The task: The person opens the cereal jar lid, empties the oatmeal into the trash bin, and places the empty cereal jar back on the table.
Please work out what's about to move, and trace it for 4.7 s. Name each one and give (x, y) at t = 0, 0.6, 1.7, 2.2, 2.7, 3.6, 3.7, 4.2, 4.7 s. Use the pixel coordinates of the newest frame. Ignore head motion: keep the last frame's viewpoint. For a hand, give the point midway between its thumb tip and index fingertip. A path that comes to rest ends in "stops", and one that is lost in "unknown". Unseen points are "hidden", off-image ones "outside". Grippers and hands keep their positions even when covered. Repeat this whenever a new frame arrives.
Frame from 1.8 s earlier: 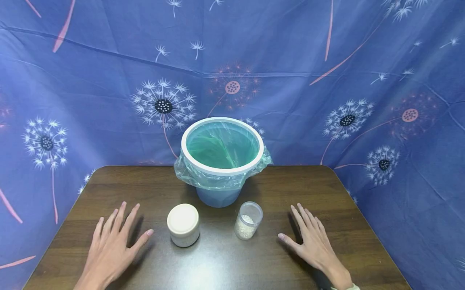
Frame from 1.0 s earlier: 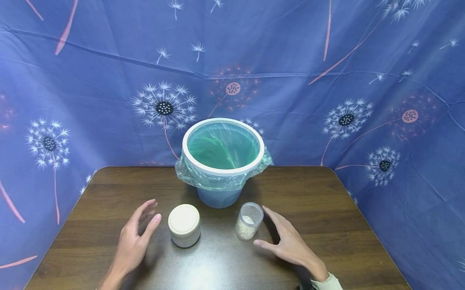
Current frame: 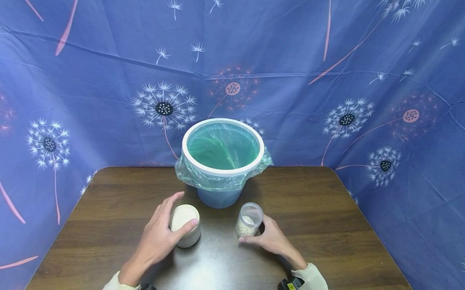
clear round jar lid: (251, 213) (252, 212) (249, 212) (249, 212) (245, 214) (239, 218) stops
left hand: (192, 207) (212, 217) (220, 218) (229, 216) (238, 215) (251, 220) (251, 220) (247, 219) (246, 217)
right hand: (247, 228) (249, 226) (254, 228) (258, 230) (255, 232) (250, 234) (250, 235) (246, 235) (243, 233)

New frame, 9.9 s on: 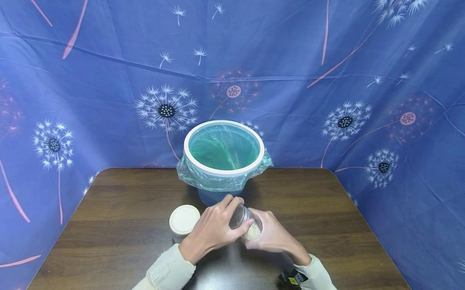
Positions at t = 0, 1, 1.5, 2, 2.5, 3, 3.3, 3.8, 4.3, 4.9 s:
left hand: (251, 215) (250, 219) (247, 219) (247, 218) (247, 217) (248, 217) (247, 217) (244, 212) (243, 210) (247, 214)

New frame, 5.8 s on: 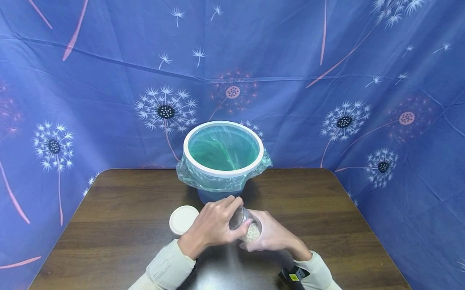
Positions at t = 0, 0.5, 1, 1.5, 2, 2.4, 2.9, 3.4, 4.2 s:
right hand: (242, 237) (241, 237) (242, 236) (241, 236) (246, 233) (245, 230) (246, 228) (244, 231) (242, 241)

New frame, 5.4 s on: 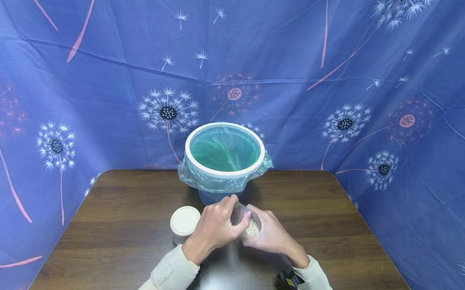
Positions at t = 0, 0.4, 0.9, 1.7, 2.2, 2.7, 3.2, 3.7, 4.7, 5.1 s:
clear plastic oatmeal jar: (248, 224) (248, 223) (246, 219) (249, 225) (248, 227) (247, 222) (245, 218) (246, 215) (256, 226) (256, 229)
clear round jar lid: (238, 214) (238, 213) (235, 211) (237, 217) (236, 220) (236, 213) (235, 208) (236, 206) (242, 220) (242, 223)
left hand: (245, 215) (245, 213) (241, 209) (252, 217) (249, 218) (245, 213) (241, 207) (242, 204) (254, 223) (253, 226)
right hand: (246, 233) (246, 231) (246, 224) (245, 233) (241, 237) (247, 232) (245, 223) (246, 217) (249, 236) (249, 242)

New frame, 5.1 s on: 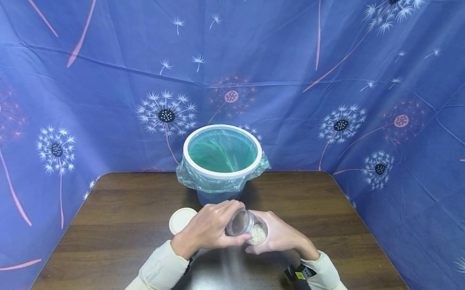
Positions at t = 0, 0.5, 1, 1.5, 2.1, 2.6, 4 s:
clear plastic oatmeal jar: (254, 229) (252, 228) (250, 223) (250, 220) (250, 221) (256, 223) (271, 213)
clear round jar lid: (239, 222) (239, 221) (237, 215) (238, 212) (237, 213) (240, 213) (236, 232)
left hand: (251, 226) (249, 225) (244, 219) (243, 216) (243, 215) (244, 216) (242, 234)
right hand: (247, 241) (248, 240) (247, 234) (249, 227) (250, 226) (255, 228) (270, 219)

